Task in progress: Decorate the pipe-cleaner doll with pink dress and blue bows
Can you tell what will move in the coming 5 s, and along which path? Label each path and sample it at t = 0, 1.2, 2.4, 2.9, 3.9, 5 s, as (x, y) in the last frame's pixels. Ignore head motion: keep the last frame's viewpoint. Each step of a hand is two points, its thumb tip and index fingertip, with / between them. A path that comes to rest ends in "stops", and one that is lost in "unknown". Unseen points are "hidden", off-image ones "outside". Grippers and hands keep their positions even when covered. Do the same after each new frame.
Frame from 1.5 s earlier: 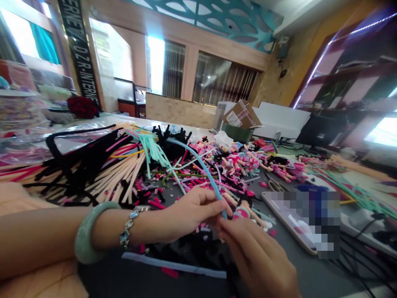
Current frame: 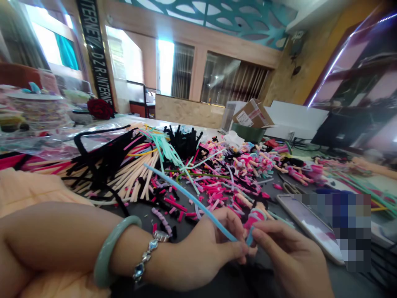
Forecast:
long light blue pipe cleaner: (198, 204) (195, 191) (195, 187) (198, 181) (209, 186) (210, 189)
left hand: (261, 249)/(240, 234) (252, 241)/(238, 223) (246, 226)/(233, 213) (246, 225)/(232, 211) (240, 202)/(229, 200) (249, 231)/(252, 217)
right hand: (251, 230)/(251, 230) (253, 234)/(249, 232) (248, 232)/(243, 219) (246, 232)/(240, 221) (255, 228)/(252, 216) (253, 222)/(253, 214)

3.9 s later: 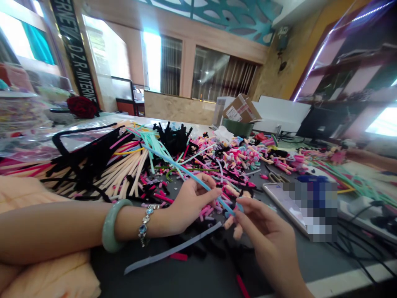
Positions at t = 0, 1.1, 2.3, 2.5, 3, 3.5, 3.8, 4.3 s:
long light blue pipe cleaner: (195, 178) (197, 181) (210, 148) (221, 129) (216, 158) (211, 165) (210, 163) (212, 148)
left hand: (224, 190)/(215, 190) (232, 216)/(235, 203) (214, 179)/(213, 176) (205, 172)/(204, 168) (216, 172)/(212, 174) (233, 196)/(230, 197) (233, 198)/(231, 200) (233, 204)/(235, 204)
right hand: (237, 213)/(236, 203) (236, 208)/(237, 201) (256, 199)/(259, 203) (261, 197)/(266, 201) (254, 199)/(258, 204) (235, 209)/(236, 213) (239, 210)/(231, 211) (237, 211)/(235, 221)

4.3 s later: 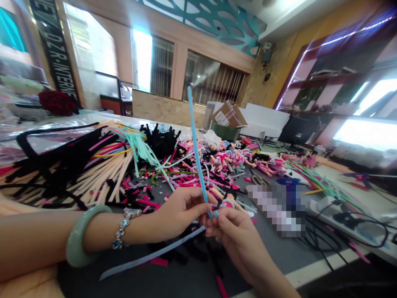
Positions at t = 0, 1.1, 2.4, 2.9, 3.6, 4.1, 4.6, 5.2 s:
long light blue pipe cleaner: (197, 153) (175, 145) (220, 136) (214, 156) (204, 153) (221, 145) (223, 138) (213, 137)
scissors: (258, 180) (258, 180) (258, 180) (253, 164) (216, 192) (204, 191) (201, 190) (199, 192)
left hand: (215, 207)/(216, 208) (214, 194)/(216, 187) (200, 172)/(198, 169) (195, 174)/(192, 172) (196, 176)/(194, 173) (196, 173)/(190, 174) (198, 179)/(193, 164) (195, 180)/(203, 179)
right hand: (217, 214)/(216, 224) (215, 193)/(212, 201) unknown

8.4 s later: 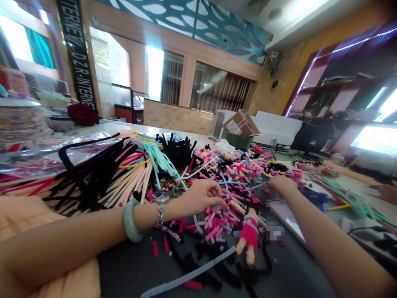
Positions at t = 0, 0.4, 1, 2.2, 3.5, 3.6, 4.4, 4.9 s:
small blue pipe-cleaner bow: hidden (225, 205) (230, 204) (235, 212) (232, 219) (232, 219) (234, 218) (233, 223)
left hand: (227, 204)/(221, 201) (231, 206)/(224, 203) (238, 209)/(233, 202) (237, 214)/(240, 210) (238, 217)/(243, 219) (238, 218)/(243, 220) (235, 224)/(238, 217) (235, 227)/(236, 223)

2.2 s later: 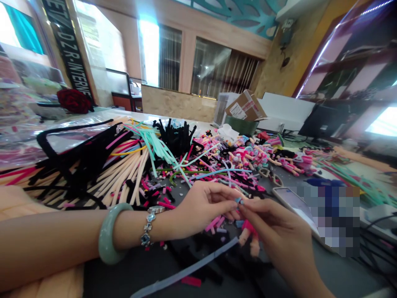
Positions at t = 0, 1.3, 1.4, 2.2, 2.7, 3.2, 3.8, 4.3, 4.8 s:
small blue pipe-cleaner bow: (239, 202) (236, 211) (236, 211) (237, 209) (237, 215) (236, 218) (235, 217) stops
left hand: (242, 205)/(244, 200) (243, 209)/(248, 211) (242, 210)/(248, 212) (239, 216)/(242, 208) (239, 219)/(240, 215) (234, 216)/(236, 222) (234, 215)/(233, 223) (234, 217)/(234, 220) (238, 219)/(235, 220)
right hand: (242, 211)/(242, 210) (238, 209)/(234, 208) (238, 209)/(235, 209) (239, 202)/(241, 207) (240, 207)/(241, 212) (236, 213)/(239, 218) (236, 210)/(237, 216) stops

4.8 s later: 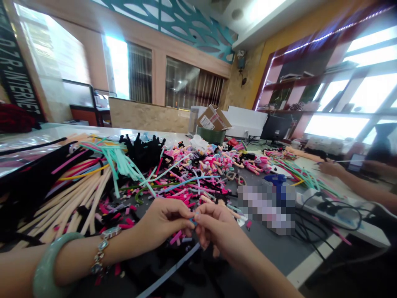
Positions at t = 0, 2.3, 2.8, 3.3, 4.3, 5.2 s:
left hand: (194, 225)/(193, 226) (195, 221)/(191, 216) (195, 220)/(191, 218) (195, 221)/(192, 221) (196, 220)/(193, 222) (196, 216)/(194, 218)

